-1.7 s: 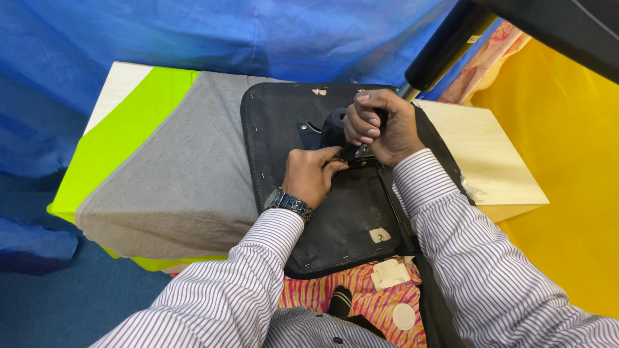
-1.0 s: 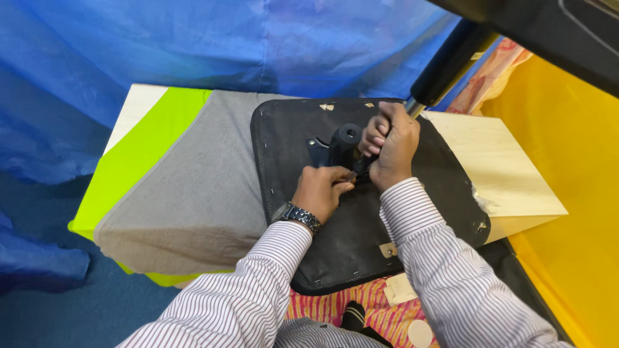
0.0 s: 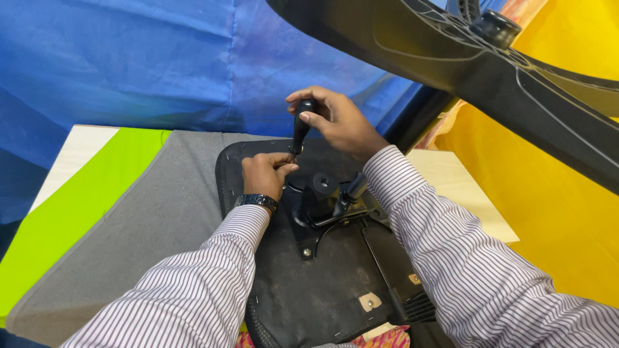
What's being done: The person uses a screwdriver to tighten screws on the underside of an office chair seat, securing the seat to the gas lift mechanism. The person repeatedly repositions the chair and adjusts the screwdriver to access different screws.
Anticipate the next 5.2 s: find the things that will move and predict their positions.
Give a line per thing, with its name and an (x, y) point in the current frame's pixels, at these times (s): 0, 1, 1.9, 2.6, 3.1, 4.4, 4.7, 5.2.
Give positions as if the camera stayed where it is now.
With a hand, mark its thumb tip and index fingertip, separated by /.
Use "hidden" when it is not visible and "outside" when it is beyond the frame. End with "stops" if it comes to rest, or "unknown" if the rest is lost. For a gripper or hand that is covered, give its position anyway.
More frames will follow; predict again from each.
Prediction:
right hand: (300, 117)/(288, 100) (301, 125)/(301, 107) (306, 124)/(304, 107) (307, 126)/(300, 110) (303, 125)/(297, 110) (292, 91)/(304, 114) (292, 89)/(306, 114) (307, 92)/(320, 116)

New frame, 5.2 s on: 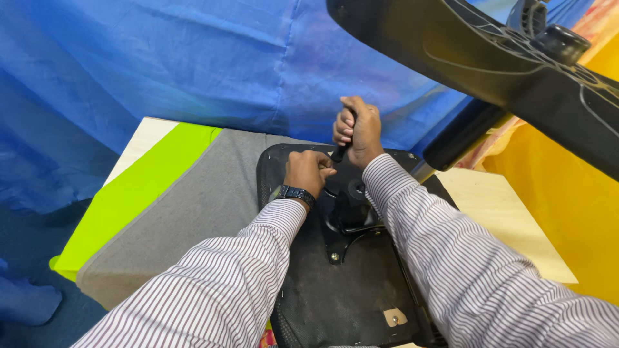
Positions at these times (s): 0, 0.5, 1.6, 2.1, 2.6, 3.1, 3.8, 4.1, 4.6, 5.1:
black-handled screwdriver: (339, 150) (336, 150) (334, 147) (326, 142) (336, 140) (339, 141) (340, 137) (342, 141) (339, 132) (331, 161)
left hand: (335, 170)/(330, 163) (335, 170)/(329, 163) (333, 167)/(330, 160) (334, 165)/(329, 157) (336, 164)/(331, 157) (335, 166)/(332, 160) (335, 163)/(335, 161) (336, 165)/(334, 159) (335, 161)/(332, 155) (327, 199)/(324, 191)
right hand: (347, 95)/(358, 120) (335, 100)/(352, 121) (336, 93)/(343, 117) (339, 95)/(331, 108) (337, 123)/(345, 108) (333, 121)/(349, 111) (334, 120)/(334, 102) (345, 124)/(343, 107) (344, 117)/(342, 89) (316, 174)/(325, 137)

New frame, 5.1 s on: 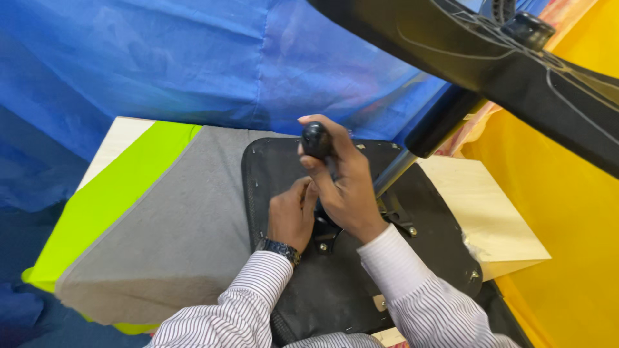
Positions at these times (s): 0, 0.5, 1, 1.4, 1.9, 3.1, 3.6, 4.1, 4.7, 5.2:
black-handled screwdriver: (316, 148) (484, 271) (477, 303) outside (452, 214) (503, 192) (434, 235) (440, 241) (427, 250) (455, 252)
black office chair: (360, 213) (360, 213) (355, 204) (340, 225) (330, 216) (336, 210) stops
left hand: (314, 189)/(311, 181) (300, 265)/(298, 246) (286, 293)/(263, 301) (227, 283)/(193, 286) (356, 302)/(306, 316) (385, 268)/(388, 259) (390, 257)/(386, 245) (391, 256)/(388, 246) (386, 257)/(383, 247) (388, 253)/(390, 245)
right hand: (302, 161)/(310, 126) (452, 264)/(469, 288) (455, 260)/(469, 270) (444, 327)/(448, 336) (424, 190)/(429, 193) (519, 166)/(517, 158) (442, 215)/(439, 198) (439, 222)/(434, 204) (427, 203)/(438, 216) (461, 230)/(442, 220)

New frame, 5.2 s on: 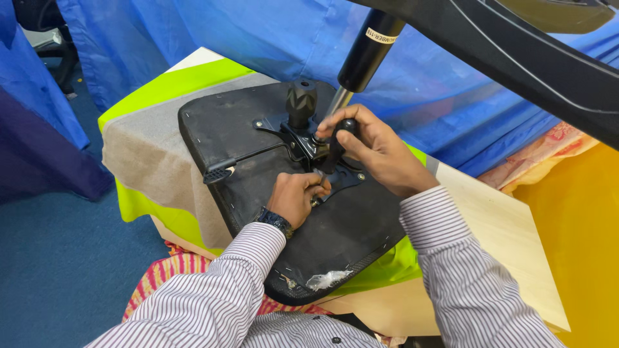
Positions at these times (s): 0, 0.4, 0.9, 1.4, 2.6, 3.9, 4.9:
right hand: (338, 131)/(331, 125) (335, 142)/(347, 120) (345, 153)/(345, 126) (340, 147)/(361, 130) (351, 150)/(355, 132) (337, 111)/(352, 138) (341, 120)/(353, 147)

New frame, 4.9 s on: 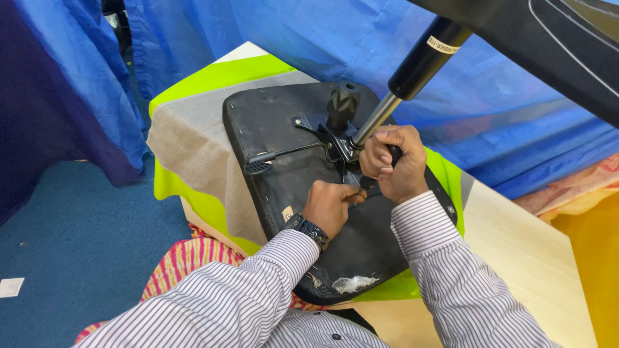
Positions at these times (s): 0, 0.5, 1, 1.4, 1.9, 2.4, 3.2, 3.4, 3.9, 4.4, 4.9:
black-handled screwdriver: (373, 176) (374, 175) (369, 174) (367, 178) (375, 176) (369, 179) (372, 178) (380, 175) (348, 168) (451, 206) (462, 237)
black office chair: (346, 157) (346, 157) (346, 157) (346, 157) (346, 157) (346, 157) (346, 157) (346, 157) (346, 157) (351, 169) (357, 173)
left hand: (348, 197)/(361, 189) (346, 196)/(359, 187) (356, 194)/(359, 187) (344, 198)/(358, 187) (346, 198)/(357, 187) (343, 203)/(356, 189) (349, 198)/(357, 189) (346, 201)/(356, 195) (347, 205)/(349, 201) (294, 217)/(271, 202) (288, 212)/(269, 203)
right hand: (387, 132)/(394, 160) (385, 133)/(397, 158) (380, 124)/(377, 152) (380, 124)/(386, 157) (380, 133)/(389, 161) (387, 131)/(383, 158) (397, 116)/(392, 147) (390, 127)/(399, 158) (364, 123)/(350, 152) (422, 204)/(439, 205) (433, 212)/(442, 235)

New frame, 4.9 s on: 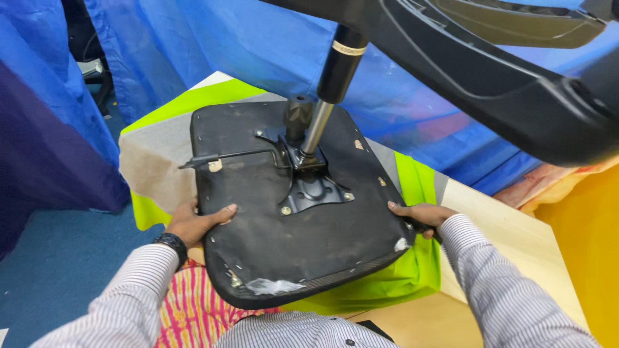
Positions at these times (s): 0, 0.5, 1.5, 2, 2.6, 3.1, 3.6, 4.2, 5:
black-handled screwdriver: (420, 227) (449, 202) (384, 160) (383, 159) (379, 161) (388, 162) (397, 161) (390, 156) (376, 156)
left hand: (232, 210)/(220, 205) (257, 199)/(251, 191) (351, 185)/(349, 178) (351, 184)/(350, 179) (350, 184)/(348, 177) (363, 177)/(360, 170) (361, 174)/(356, 170) (360, 177)/(357, 171) (356, 181)/(350, 176)
right hand: (388, 204)/(402, 227) (426, 159)/(436, 173) (396, 102)/(388, 118) (385, 98)/(389, 123) (380, 99)/(386, 129) (397, 144)/(388, 129) (401, 151)/(391, 129) (390, 144)/(383, 126) (376, 146)/(378, 119)

